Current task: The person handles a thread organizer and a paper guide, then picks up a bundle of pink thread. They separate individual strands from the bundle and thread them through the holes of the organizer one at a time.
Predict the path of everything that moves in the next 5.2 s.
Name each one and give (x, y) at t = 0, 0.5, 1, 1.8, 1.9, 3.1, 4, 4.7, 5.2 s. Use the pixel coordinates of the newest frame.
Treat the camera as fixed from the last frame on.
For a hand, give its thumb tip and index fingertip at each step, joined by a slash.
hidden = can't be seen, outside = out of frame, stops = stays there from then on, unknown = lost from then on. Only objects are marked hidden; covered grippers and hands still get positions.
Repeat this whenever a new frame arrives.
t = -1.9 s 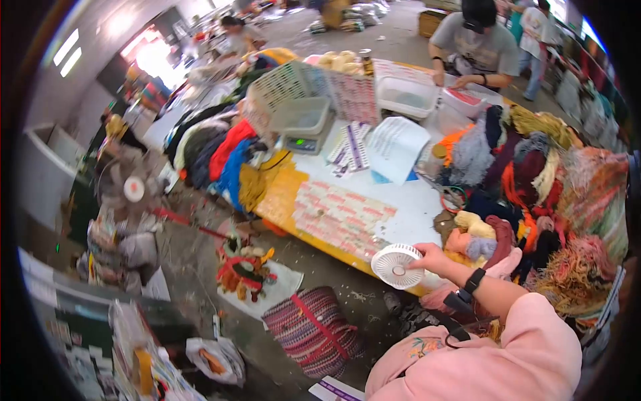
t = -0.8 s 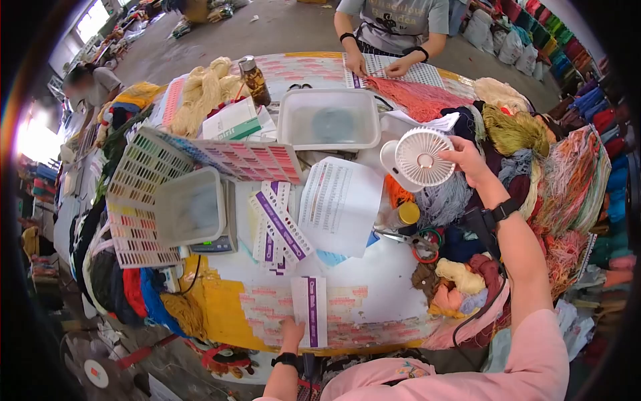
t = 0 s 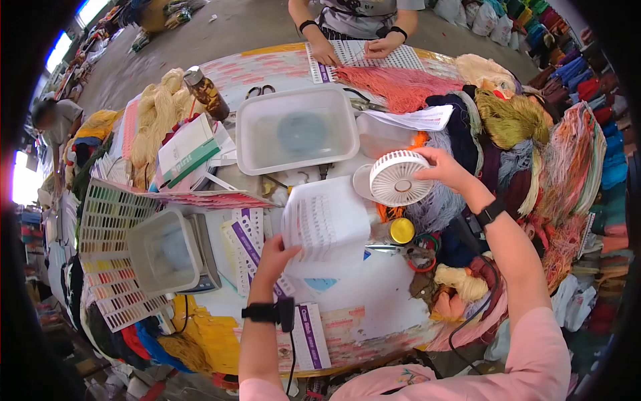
small white fan: (399, 178) (375, 195) (377, 178) (375, 190) stops
printed paper guide: (325, 220) (326, 295) (339, 228) (336, 258) stops
thick stack of white and purple organizer cards: (309, 338) (309, 338) (309, 338) (309, 338) (309, 341) outside outside outside outside
left hand: (298, 249)/(296, 241) (284, 287)/(288, 281) (308, 236)/(307, 229) (292, 331)/(277, 326) (304, 343)/(283, 340) outside outside outside outside
right hand: (415, 177)/(406, 157) (384, 193)/(376, 179) (389, 188)/(380, 166) (451, 260)/(449, 254) (444, 285)/(442, 279) (426, 399)/(415, 395) outside outside outside

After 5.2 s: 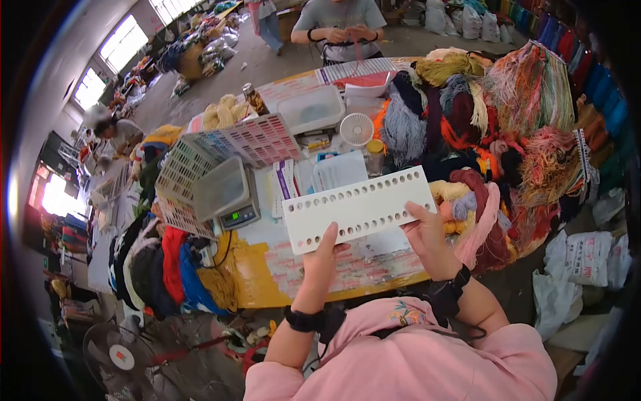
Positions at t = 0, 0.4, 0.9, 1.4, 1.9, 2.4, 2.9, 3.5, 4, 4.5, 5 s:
thick stack of white and purple organizer cards: (359, 210) (361, 214) (369, 216) (375, 208) (399, 216) (411, 230) (414, 232) (413, 232) (409, 232) stops
left hand: (333, 228)/(329, 217) (327, 227)/(329, 216) (348, 229)/(341, 218) (337, 225)/(326, 210) (369, 236)/(359, 223) (347, 257)/(361, 245) (355, 261)/(364, 244) (361, 252)/(367, 235) (359, 255)/(369, 248) (358, 255)/(367, 246) (350, 252)/(350, 228)
right hand: (411, 201)/(406, 187) (415, 211)/(411, 198) (409, 210)/(406, 198) (408, 217)/(411, 201) (402, 228)/(399, 217) (434, 233)/(426, 219) (442, 234)/(432, 217) (440, 235)/(431, 216) (437, 234)/(426, 217) (431, 231)/(421, 216) (430, 235)/(421, 216)

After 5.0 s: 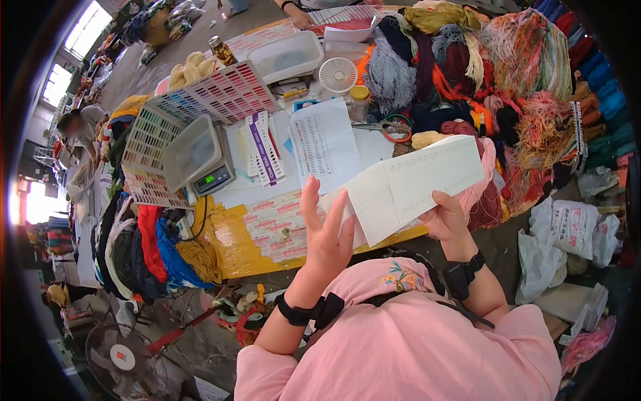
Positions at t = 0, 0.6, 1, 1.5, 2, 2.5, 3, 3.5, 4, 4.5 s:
left hand: (344, 218)/(344, 190) (343, 223)/(343, 197) (347, 224)/(353, 209) (351, 216)/(351, 211) (350, 221)/(346, 206) (346, 220)/(346, 203) (345, 208)/(342, 201) (340, 213)/(338, 200) (340, 214)/(341, 203) (346, 215)/(344, 208)
right hand: (435, 195)/(422, 172) (434, 198)/(420, 174) (435, 198)/(422, 177) (435, 201)/(422, 181) (435, 205)/(419, 181) (430, 198)/(417, 179) (426, 201)/(413, 181) unknown

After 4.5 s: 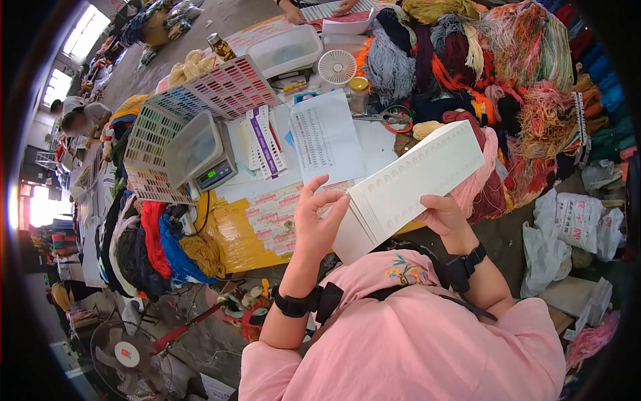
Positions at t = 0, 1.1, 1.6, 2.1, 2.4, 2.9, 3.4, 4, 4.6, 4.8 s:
thick stack of white and purple organizer cards: (416, 180) (401, 187) (329, 244) (380, 232) (452, 239) (506, 276) (499, 257) hidden hidden hidden
thin stack of white and purple organizer cards: hidden (299, 194) (294, 213) stops
left hand: (344, 202)/(342, 196) (274, 237)/(271, 225) (301, 234)/(318, 238) (357, 242)/(366, 225) (428, 248)/(435, 229) (494, 260)/(500, 255) (477, 184)/(483, 160) (472, 193)/(477, 163) (474, 195)/(477, 166) (478, 189)/(478, 169)
right hand: (424, 196)/(410, 176) (396, 210)/(392, 192) (339, 232)/(332, 229) (438, 212)/(448, 194) (489, 222)/(489, 210) (519, 288)/(513, 289) (496, 268)/(491, 270) (489, 199)/(487, 198) (469, 229)/(470, 227) (487, 242)/(488, 240)

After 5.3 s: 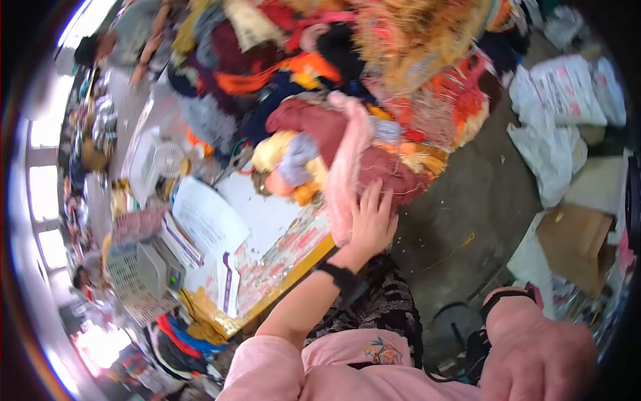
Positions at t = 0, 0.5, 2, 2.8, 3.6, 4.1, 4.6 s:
small stack of white and purple organizer cards: (181, 241) (181, 241) (181, 241) (180, 244) (192, 290) (196, 269) (202, 271)
left hand: (394, 217)/(389, 190) (236, 316)/(231, 312) (186, 259)/(184, 260) (192, 258)/(191, 254) (200, 285)/(193, 275) (181, 253)/(176, 257) (177, 252)/(178, 249)

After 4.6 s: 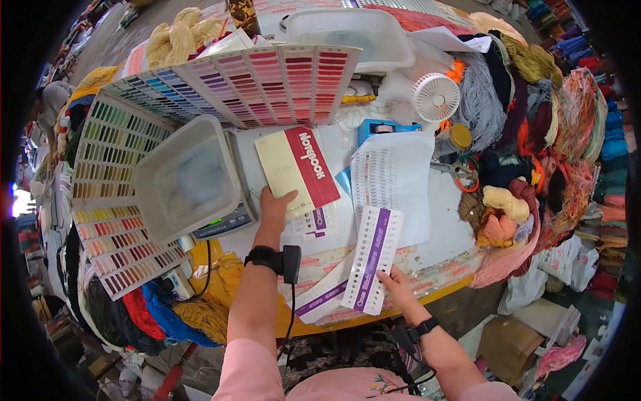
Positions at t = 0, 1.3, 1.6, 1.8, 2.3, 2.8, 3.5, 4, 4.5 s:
small stack of white and purple organizer cards: (373, 260) (314, 194) (311, 181) (314, 189) (323, 217) (324, 245) (294, 174) stops
small stack of white and purple organizer cards: (317, 223) (317, 223) (306, 185) (312, 190) (327, 214) (329, 249) (296, 176) hidden hidden
red and cream notebook: (297, 171) (253, 279) (253, 279) (253, 279) (253, 279) (253, 279) (253, 279) (261, 284) (266, 287)
left hand: (295, 193)/(285, 186) (278, 256)/(277, 248) (299, 195)/(290, 189) (300, 202)/(295, 194) (308, 234)/(292, 216) (313, 239)/(296, 221) (289, 199)/(287, 193) (246, 295)/(235, 292) (262, 301)/(262, 291)
right hand: (379, 273)/(375, 267) (325, 203)/(321, 203) (322, 195)/(325, 191) (321, 207)/(323, 199) (330, 234)/(332, 210) (330, 237)/(325, 222) (324, 208)/(326, 198) (291, 287)/(288, 279) (289, 299)/(284, 281)

